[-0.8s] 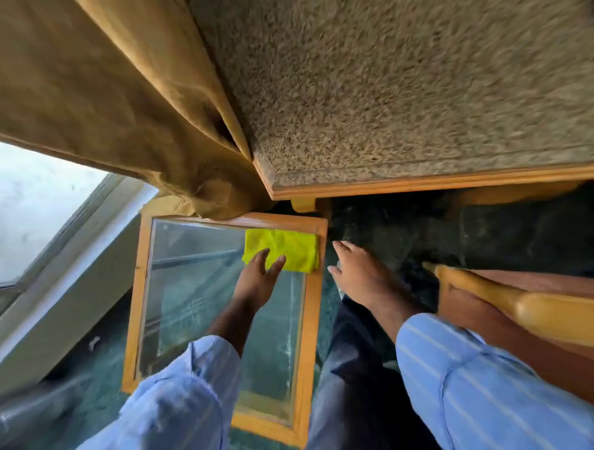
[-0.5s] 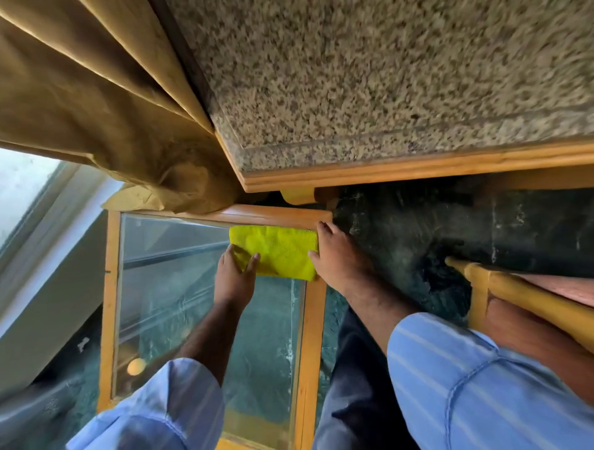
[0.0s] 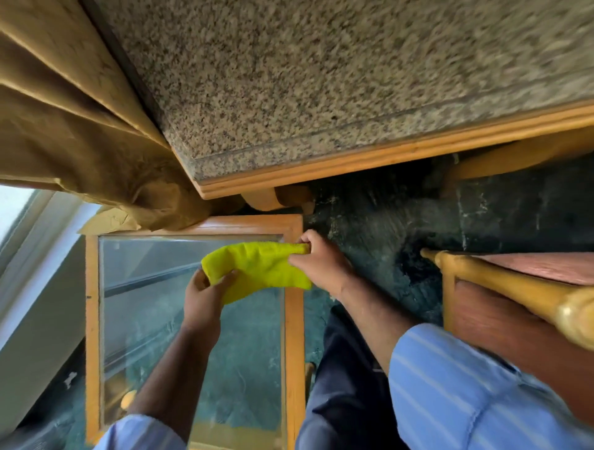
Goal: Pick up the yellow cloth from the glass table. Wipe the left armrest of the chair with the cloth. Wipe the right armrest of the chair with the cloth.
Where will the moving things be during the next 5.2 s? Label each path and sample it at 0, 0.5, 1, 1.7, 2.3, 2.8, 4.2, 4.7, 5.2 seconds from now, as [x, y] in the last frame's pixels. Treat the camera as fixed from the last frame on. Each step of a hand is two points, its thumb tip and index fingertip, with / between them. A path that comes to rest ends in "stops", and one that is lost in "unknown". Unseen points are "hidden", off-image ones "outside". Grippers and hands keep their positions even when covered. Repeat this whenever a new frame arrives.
yellow cloth: [257, 267] [552, 282] outside outside outside outside hidden outside outside
left hand: [238, 275]/[232, 266] [431, 273]/[464, 250] outside outside outside outside unknown
right hand: [289, 260]/[295, 248] outside outside unknown

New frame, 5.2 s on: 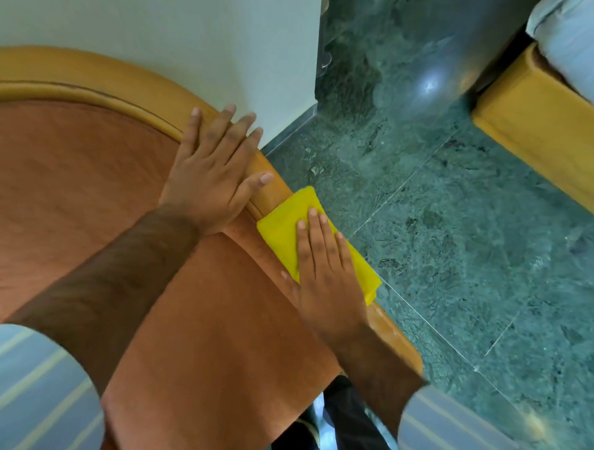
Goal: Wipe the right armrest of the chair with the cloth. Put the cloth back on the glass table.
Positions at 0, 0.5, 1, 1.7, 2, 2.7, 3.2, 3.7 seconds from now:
yellow cloth: [317, 251] [329, 262] [391, 341] [318, 249] [320, 253] [85, 321] outside outside
left hand: [266, 170]/[252, 132] [265, 168]/[253, 129] [267, 169]/[255, 130] [285, 188]/[259, 180] [288, 211]/[260, 208] outside outside outside
right hand: [283, 267]/[307, 224] [309, 288]/[322, 244] [358, 351]/[373, 304] [318, 254]/[348, 224] [332, 279]/[357, 260] [134, 311]/[140, 285] outside outside

